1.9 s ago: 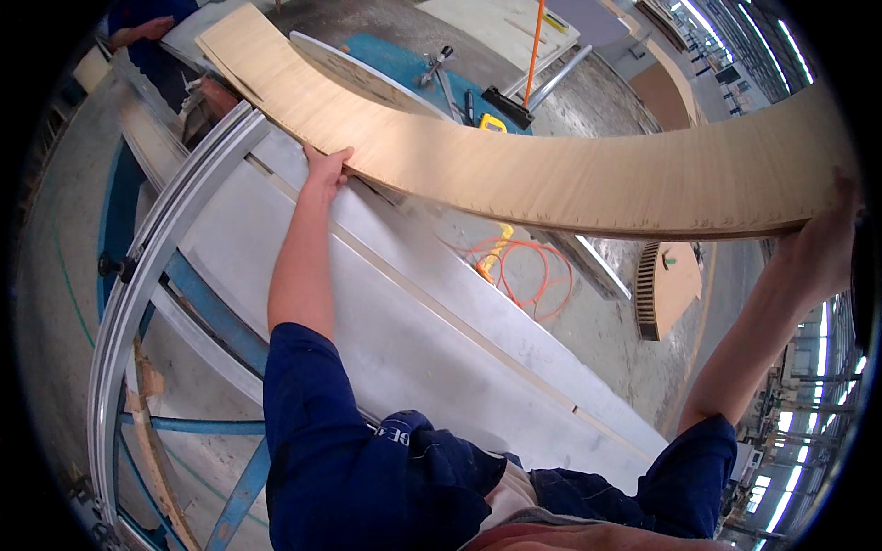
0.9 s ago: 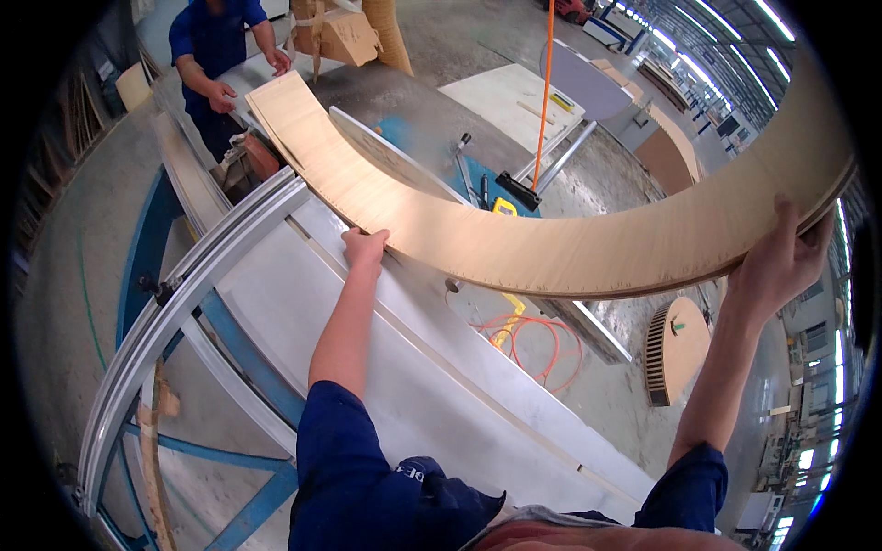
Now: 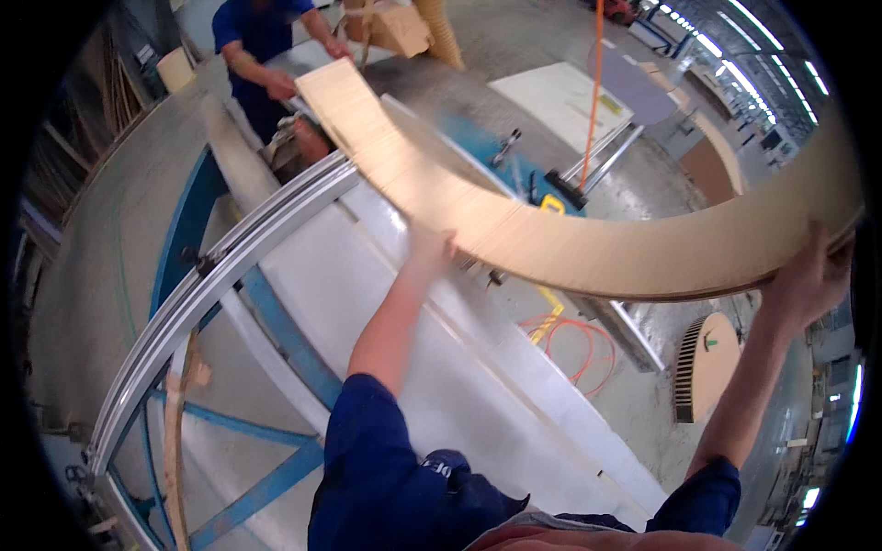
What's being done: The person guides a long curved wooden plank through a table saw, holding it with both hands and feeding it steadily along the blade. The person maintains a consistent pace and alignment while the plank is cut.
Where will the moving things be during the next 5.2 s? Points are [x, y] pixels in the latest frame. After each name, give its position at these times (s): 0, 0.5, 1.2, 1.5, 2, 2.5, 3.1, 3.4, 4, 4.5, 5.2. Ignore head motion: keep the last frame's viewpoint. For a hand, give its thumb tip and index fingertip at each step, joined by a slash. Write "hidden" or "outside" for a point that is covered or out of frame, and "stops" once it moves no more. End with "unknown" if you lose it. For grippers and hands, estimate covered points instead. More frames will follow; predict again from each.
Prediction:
left hand: [457, 229]/[424, 212] [445, 229]/[403, 214] [443, 228]/[403, 214] [438, 225]/[399, 210] [429, 219]/[393, 204] [429, 217]/[399, 210] [442, 225]/[418, 220] [441, 230]/[415, 225] [463, 237]/[421, 224] [456, 234]/[415, 220] [450, 230]/[408, 217]
right hand: [816, 223]/[839, 219] [813, 224]/[847, 197] [798, 230]/[816, 239] [790, 232]/[814, 238] [777, 233]/[803, 234] [768, 234]/[800, 224] [767, 231]/[800, 224] [765, 231]/[802, 223] [766, 233]/[798, 227] [755, 240]/[794, 236] [744, 244]/[782, 243]

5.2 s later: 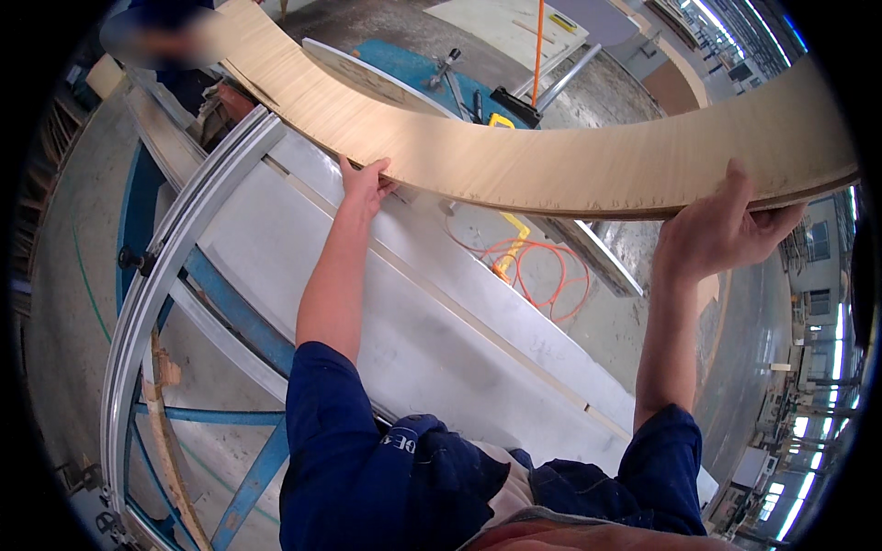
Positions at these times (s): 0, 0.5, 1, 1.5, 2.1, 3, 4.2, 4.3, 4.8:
left hand: [389, 162]/[344, 157] [381, 159]/[339, 150] [373, 156]/[332, 150] [370, 155]/[326, 148] [368, 154]/[327, 146] [367, 156]/[326, 146] [397, 166]/[355, 162] stops
right hand: [745, 162]/[790, 169] [718, 168]/[777, 181] [705, 166]/[766, 182] [696, 171]/[748, 186] [687, 174]/[747, 196] unknown

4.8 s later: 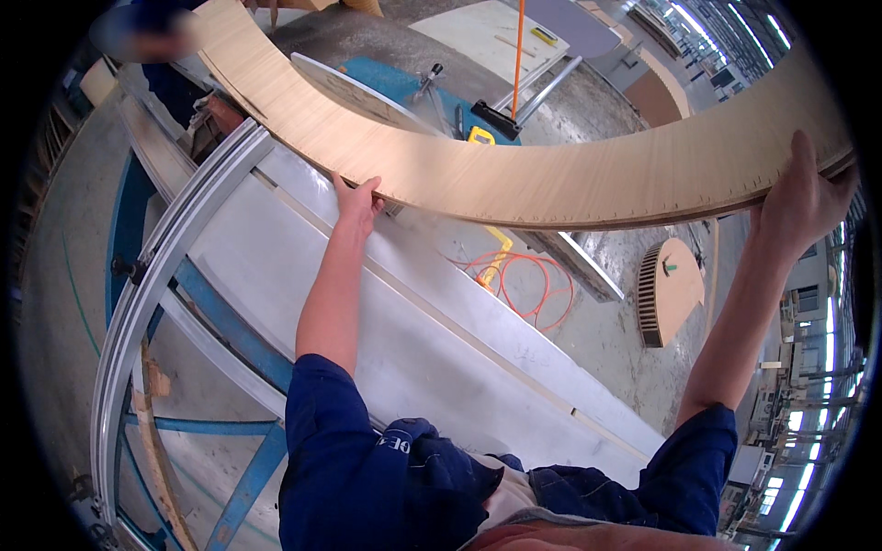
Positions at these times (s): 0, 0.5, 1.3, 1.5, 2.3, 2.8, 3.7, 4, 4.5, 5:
long curved wooden plank: [518, 185] [519, 186] [515, 188] [509, 188] [507, 185] [503, 184] stops
left hand: [378, 180]/[336, 174] [376, 180]/[333, 172] [369, 176]/[327, 168] [364, 177]/[322, 170] [356, 172]/[315, 164] [349, 169]/[309, 160] [343, 165]/[306, 156] [343, 164]/[316, 163] [354, 168]/[330, 171] [378, 177]/[332, 169]

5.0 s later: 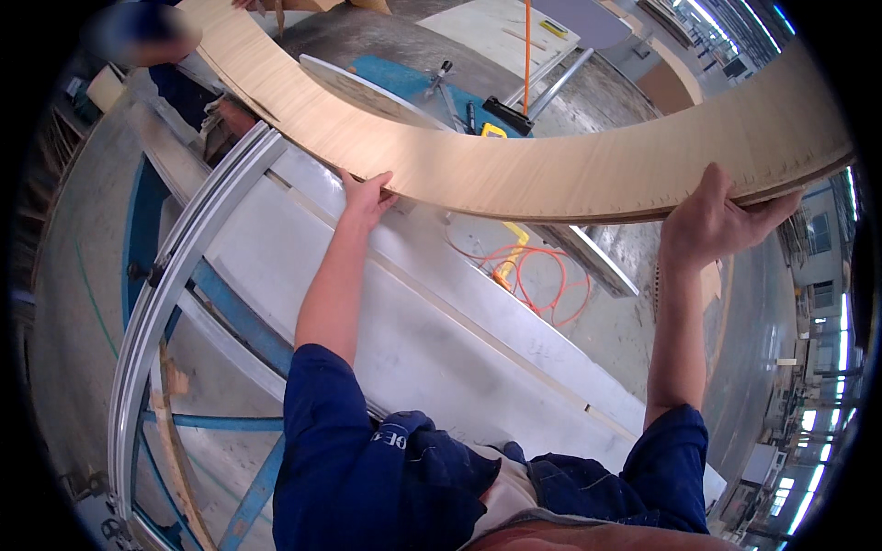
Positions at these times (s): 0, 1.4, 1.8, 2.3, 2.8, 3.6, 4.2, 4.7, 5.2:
long curved wooden plank: [510, 176] [500, 177] [495, 177] [494, 175] [491, 174] [486, 172] stops
left hand: [390, 175]/[344, 169] [380, 171]/[339, 168] [373, 168]/[333, 164] [369, 166]/[329, 162] [364, 163]/[325, 160] [355, 161]/[319, 156] [356, 162]/[334, 164] [380, 172]/[369, 172] [393, 172]/[354, 169]
right hand: [718, 158]/[785, 159] [689, 166]/[771, 176] [677, 168]/[750, 178] [663, 168]/[741, 182] [654, 173]/[738, 185] [632, 176]/[724, 188] [629, 177]/[712, 186] [626, 176]/[712, 185] [619, 177]/[711, 188]

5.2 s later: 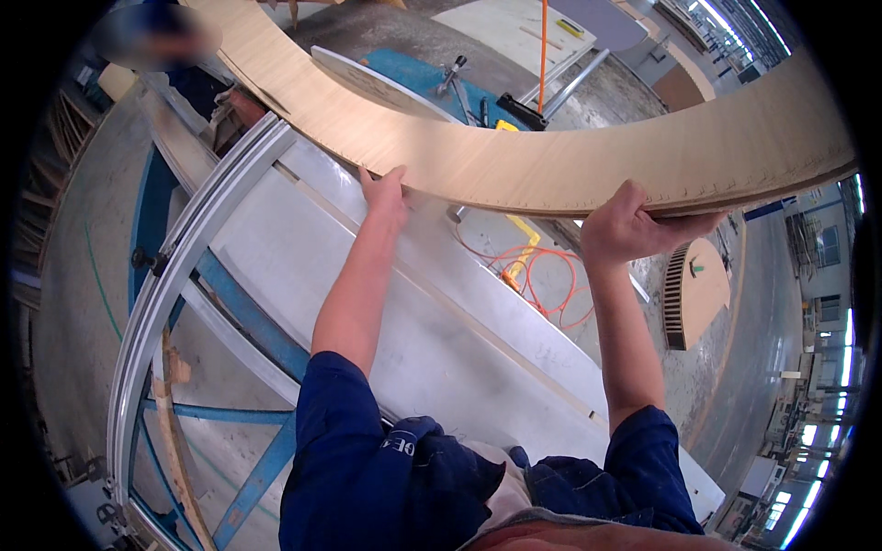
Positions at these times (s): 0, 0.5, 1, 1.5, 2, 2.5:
long curved wooden plank: [499, 168] [497, 169] [494, 169] [489, 168] [491, 168] [541, 169]
left hand: [405, 166]/[365, 162] [397, 165]/[357, 162] [390, 162]/[350, 160] [382, 160]/[342, 157] [382, 157]/[344, 150] [372, 157]/[337, 152]
right hand: [638, 181]/[731, 198] [616, 196]/[706, 201] [600, 199]/[687, 201] [585, 198]/[671, 204] [578, 196]/[654, 202] [808, 223]/[814, 132]

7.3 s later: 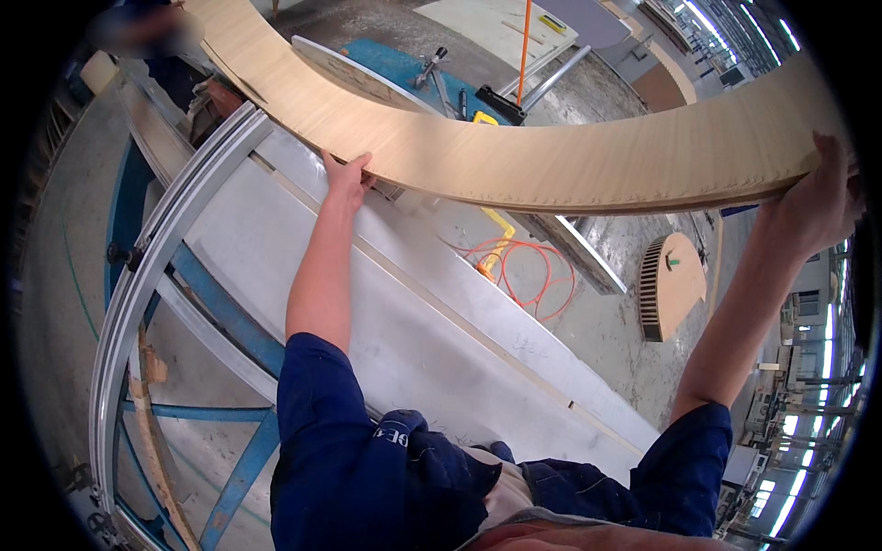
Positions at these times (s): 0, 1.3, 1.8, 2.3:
left hand: [371, 155]/[327, 150] [355, 150]/[314, 142] [350, 148]/[313, 139] [348, 146]/[312, 139]

